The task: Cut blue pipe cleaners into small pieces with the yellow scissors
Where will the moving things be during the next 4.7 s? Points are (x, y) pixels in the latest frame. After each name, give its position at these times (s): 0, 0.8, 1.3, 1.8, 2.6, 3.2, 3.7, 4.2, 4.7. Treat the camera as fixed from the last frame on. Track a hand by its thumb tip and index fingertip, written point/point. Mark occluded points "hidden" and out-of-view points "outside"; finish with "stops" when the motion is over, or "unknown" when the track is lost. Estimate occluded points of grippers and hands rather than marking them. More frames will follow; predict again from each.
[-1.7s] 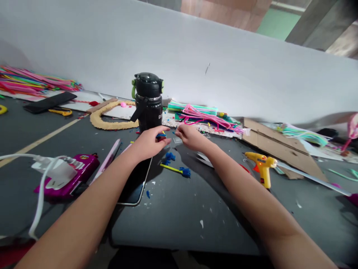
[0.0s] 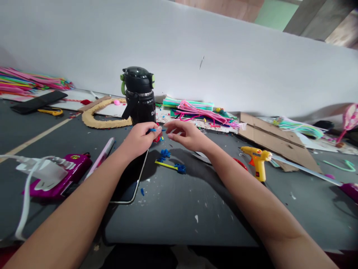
long blue pipe cleaners: (153, 130) (156, 134) (149, 130) (146, 128) (148, 129) (149, 129) (150, 129) (161, 140) (162, 141)
left hand: (163, 129)/(158, 139) (165, 134)/(160, 142) (160, 126)/(153, 142) (156, 123)/(149, 138) (156, 124)/(146, 137) (154, 124)/(148, 138) (156, 125)/(148, 138) (176, 144)/(176, 139) (178, 147)/(175, 146)
right hand: (168, 134)/(167, 133) (166, 134)/(166, 136) (169, 152)/(170, 153) (185, 132)/(180, 129) (173, 126)/(176, 123) (174, 123)/(176, 123) (174, 128)/(174, 131) (177, 137)/(180, 141) (177, 145)/(179, 148)

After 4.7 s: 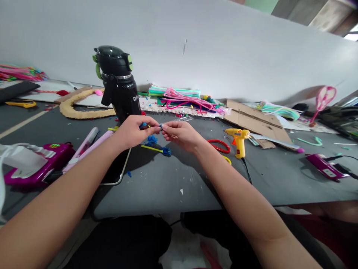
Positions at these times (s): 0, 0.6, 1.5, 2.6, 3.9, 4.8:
long blue pipe cleaners: (145, 125) (148, 133) (146, 128) (143, 123) (146, 126) (145, 126)
left hand: (161, 129)/(159, 130) (154, 139)/(155, 136) (157, 131)/(155, 136) (158, 124)/(154, 130) (160, 129)/(158, 133) (162, 129)/(158, 136)

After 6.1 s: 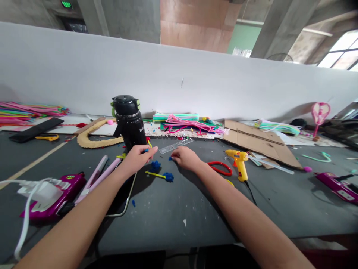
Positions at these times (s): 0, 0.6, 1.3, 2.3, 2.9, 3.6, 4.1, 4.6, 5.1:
long blue pipe cleaners: (146, 150) (148, 152) (149, 154) (139, 146) (138, 146) (142, 147) (140, 146) (134, 144) (134, 146)
bundle of mint green and white pipe cleaners: (176, 117) (176, 117) (185, 116) (173, 116) stops
left hand: (158, 149)/(151, 160) (159, 149)/(152, 160) (160, 151)/(152, 162) (151, 142)/(147, 153) (147, 141)/(145, 152) (149, 143)/(147, 154) (148, 142)/(146, 154) (143, 139)/(142, 150) (147, 142)/(147, 151)
right hand: (173, 158)/(171, 158) (175, 126)/(177, 124) (178, 121)/(176, 113) (175, 137)/(168, 129) (156, 132)/(153, 130) (153, 133)/(155, 132) (154, 129)/(155, 130) (153, 152)/(157, 155) (164, 158)/(169, 163)

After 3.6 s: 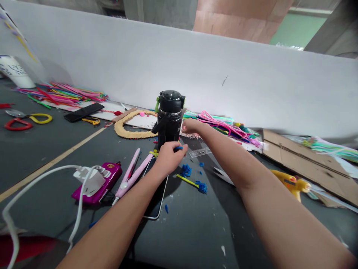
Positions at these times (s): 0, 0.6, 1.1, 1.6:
right hand: (183, 131)/(184, 131) (185, 127)/(185, 129) (188, 155)/(190, 157) (200, 164)/(203, 171)

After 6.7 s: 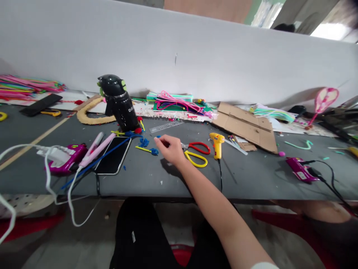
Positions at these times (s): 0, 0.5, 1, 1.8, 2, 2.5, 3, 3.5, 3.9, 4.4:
right hand: (156, 140)/(158, 147) (200, 194)/(200, 196) (206, 178)/(208, 183) (185, 162)/(184, 162) (173, 150)/(171, 150) (150, 143)/(141, 141) (142, 141)/(145, 141) (142, 137)/(143, 140) (142, 136)/(144, 138) (150, 138)/(149, 134)

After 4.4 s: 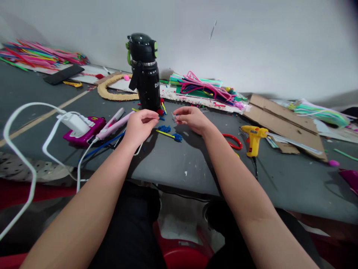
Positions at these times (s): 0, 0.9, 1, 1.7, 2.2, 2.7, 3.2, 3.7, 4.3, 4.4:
left hand: (159, 121)/(159, 117) (161, 124)/(161, 128) (160, 124)/(161, 126) (154, 121)/(154, 124) (156, 124)/(155, 127) (157, 124)/(157, 127) (157, 123)/(157, 127) (159, 124)/(158, 128) (152, 119)/(152, 123) (152, 118)/(151, 123)
right hand: (176, 119)/(175, 114) (167, 116)/(169, 119) (166, 115)/(169, 119) (172, 128)/(167, 124) (175, 128)/(169, 126) (170, 129)/(169, 130) (168, 125)/(168, 127) (167, 122)/(168, 125) (177, 125)/(171, 124) (174, 129)/(166, 128)

